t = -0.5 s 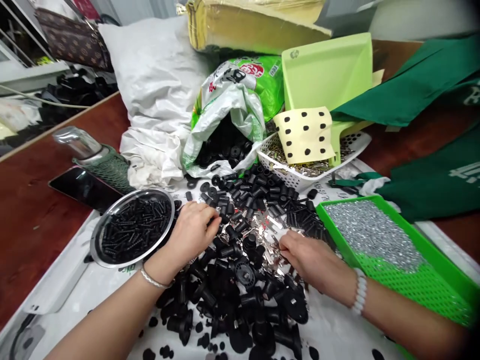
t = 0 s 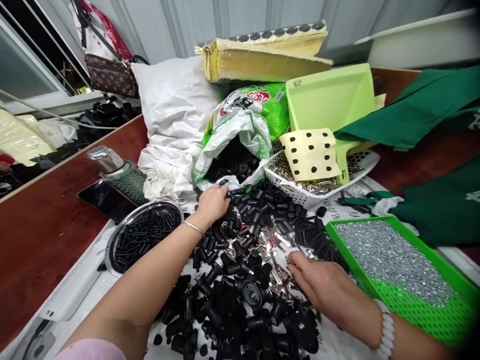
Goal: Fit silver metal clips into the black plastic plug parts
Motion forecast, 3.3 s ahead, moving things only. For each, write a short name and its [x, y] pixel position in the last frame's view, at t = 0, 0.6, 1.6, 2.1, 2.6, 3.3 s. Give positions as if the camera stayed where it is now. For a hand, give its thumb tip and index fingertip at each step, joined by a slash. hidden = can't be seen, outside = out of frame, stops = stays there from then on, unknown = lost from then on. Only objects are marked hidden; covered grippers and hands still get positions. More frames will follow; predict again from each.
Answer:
round black plastic plug cap: hidden [235, 209] [246, 306] [244, 307] [238, 311] [240, 308]
silver metal clip: [291, 253] [295, 257] [251, 307] [250, 309] [236, 315] [242, 303]
left hand: [231, 198]/[228, 194] [235, 202]/[237, 203] [249, 318]/[254, 294] [244, 303]/[249, 293] [241, 328]/[246, 303] [228, 305]/[246, 290]
right hand: [292, 264]/[295, 274] [303, 261]/[293, 265] [262, 325]/[256, 337] [254, 314]/[249, 317] [247, 321]/[244, 332] [233, 334]/[232, 289]

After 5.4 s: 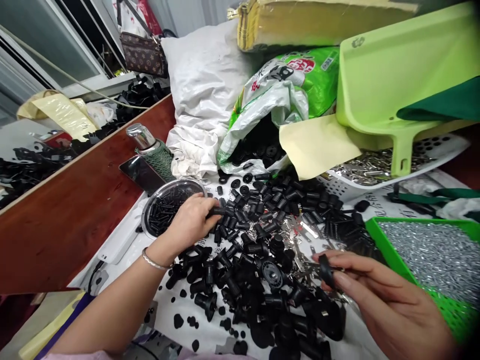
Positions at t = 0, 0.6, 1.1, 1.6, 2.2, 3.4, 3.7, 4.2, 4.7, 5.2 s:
round black plastic plug cap: [325, 270] [248, 280] [244, 292] [243, 296] [237, 288] [235, 296] hidden hidden hidden hidden
silver metal clip: [332, 269] [256, 283] [251, 290] hidden hidden hidden hidden hidden hidden hidden
black plastic plug sleeve: [217, 211] [237, 268] [237, 288] [234, 292] [227, 290] hidden hidden hidden hidden hidden
silver metal clip: hidden hidden hidden hidden hidden hidden [303, 227] [301, 223] [318, 233] [272, 235]
left hand: [221, 216]/[223, 209] [237, 270]/[242, 262] [239, 297]/[247, 286] [236, 297]/[245, 296] [236, 299]/[235, 249] [228, 303]/[227, 269] [209, 265]/[211, 238] [225, 197]/[225, 192] [262, 176]/[258, 170] [240, 216]/[255, 217]
right hand: [331, 276]/[328, 263] [268, 291]/[255, 283] [257, 293]/[241, 286] [260, 306]/[237, 281] [245, 310]/[236, 267] [234, 294]/[232, 295] [305, 236]/[302, 230] [324, 236]/[304, 231] [325, 237]/[322, 243] [287, 240]/[279, 240]

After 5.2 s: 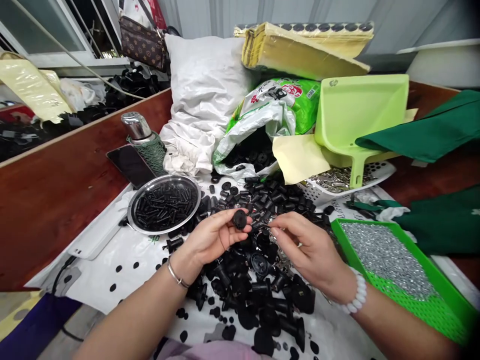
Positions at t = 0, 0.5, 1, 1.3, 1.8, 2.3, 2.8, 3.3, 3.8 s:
round black plastic plug cap: [239, 219] [244, 244] [245, 254] [241, 242] [243, 243] [242, 255] [252, 260] [251, 265] [249, 261]
silver metal clip: [265, 226] [251, 247] [254, 253] [261, 247] [255, 247] [248, 257] [248, 263] [257, 262] hidden
left hand: [235, 211]/[248, 212] [242, 234]/[251, 232] [249, 240]/[253, 240] [240, 230]/[247, 227] [244, 243]/[248, 233] [242, 249]/[254, 248] [253, 269]/[263, 266] [240, 268]/[240, 287] [241, 266]/[243, 281]
right hand: [278, 230]/[270, 231] [265, 252]/[257, 248] [268, 257]/[263, 258] [268, 254]/[263, 253] [264, 256]/[260, 260] [261, 263]/[251, 262] [259, 257]/[257, 261] [256, 273]/[244, 252] [247, 269]/[244, 251]

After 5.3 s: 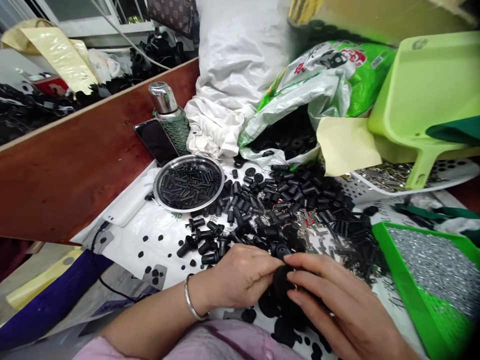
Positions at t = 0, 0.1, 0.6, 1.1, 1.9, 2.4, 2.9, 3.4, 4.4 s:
round black plastic plug cap: [282, 282] [282, 284] [317, 270] [336, 272] [293, 282] [281, 253] [279, 258] [280, 261] [282, 256]
silver metal clip: [294, 285] [295, 288] [329, 271] [352, 275] [306, 284] [290, 249] hidden hidden hidden
black plastic plug sleeve: hidden hidden hidden [243, 212] [279, 274] [272, 252] [271, 255] [272, 260] [275, 255]
left hand: [275, 272]/[284, 278] [272, 273]/[280, 280] [243, 224]/[250, 217] [244, 217]/[251, 207] [280, 268]/[286, 271] [277, 251]/[271, 246] [277, 252]/[270, 251] [278, 257]/[270, 254] [280, 255]/[274, 253]
right hand: [302, 294]/[291, 282] [301, 297]/[286, 282] [334, 279]/[326, 274] [355, 280]/[347, 276] [313, 286]/[295, 278] [292, 254]/[286, 241] [289, 269]/[276, 244] [288, 269]/[274, 255] [293, 281]/[285, 233]

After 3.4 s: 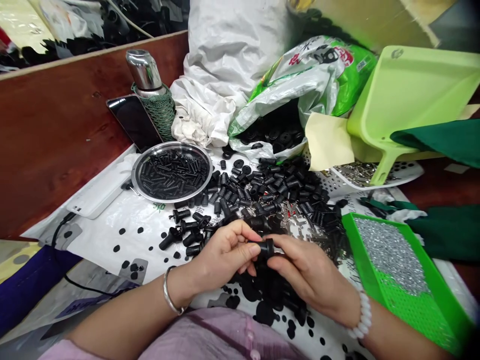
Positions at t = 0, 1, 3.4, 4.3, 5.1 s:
left hand: [266, 246]/[258, 244] [267, 244]/[261, 242] [169, 209]/[171, 200] [198, 206]/[195, 194] [218, 193]/[219, 186]
right hand: [275, 257]/[262, 244] [280, 268]/[273, 223] [265, 261]/[256, 244] [276, 263]/[267, 243] [284, 260]/[272, 244]

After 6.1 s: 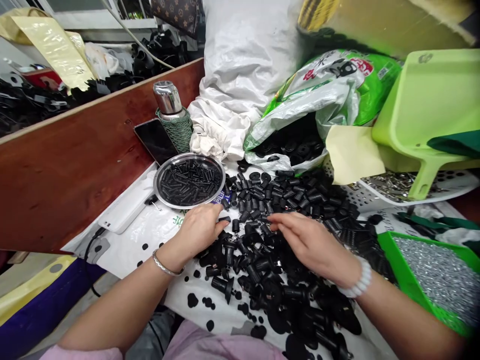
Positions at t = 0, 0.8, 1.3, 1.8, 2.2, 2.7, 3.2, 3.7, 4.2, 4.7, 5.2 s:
left hand: [225, 222]/[221, 216] [239, 217]/[233, 213] [229, 228]/[232, 225] [217, 236]/[218, 226] [215, 234]/[218, 224] [205, 230]/[207, 217] [217, 244]/[219, 226] [253, 261]/[254, 229] [247, 253]/[248, 225] [251, 260]/[255, 234] [248, 257]/[251, 235]
right hand: [282, 225]/[267, 222] [255, 214]/[248, 214] [241, 230]/[244, 225] [241, 230]/[238, 224] [272, 235]/[261, 223] [341, 241]/[330, 232] [313, 225]/[308, 225] [290, 234]/[287, 225] [314, 230]/[312, 227] [305, 227]/[307, 223] [300, 221]/[301, 215]

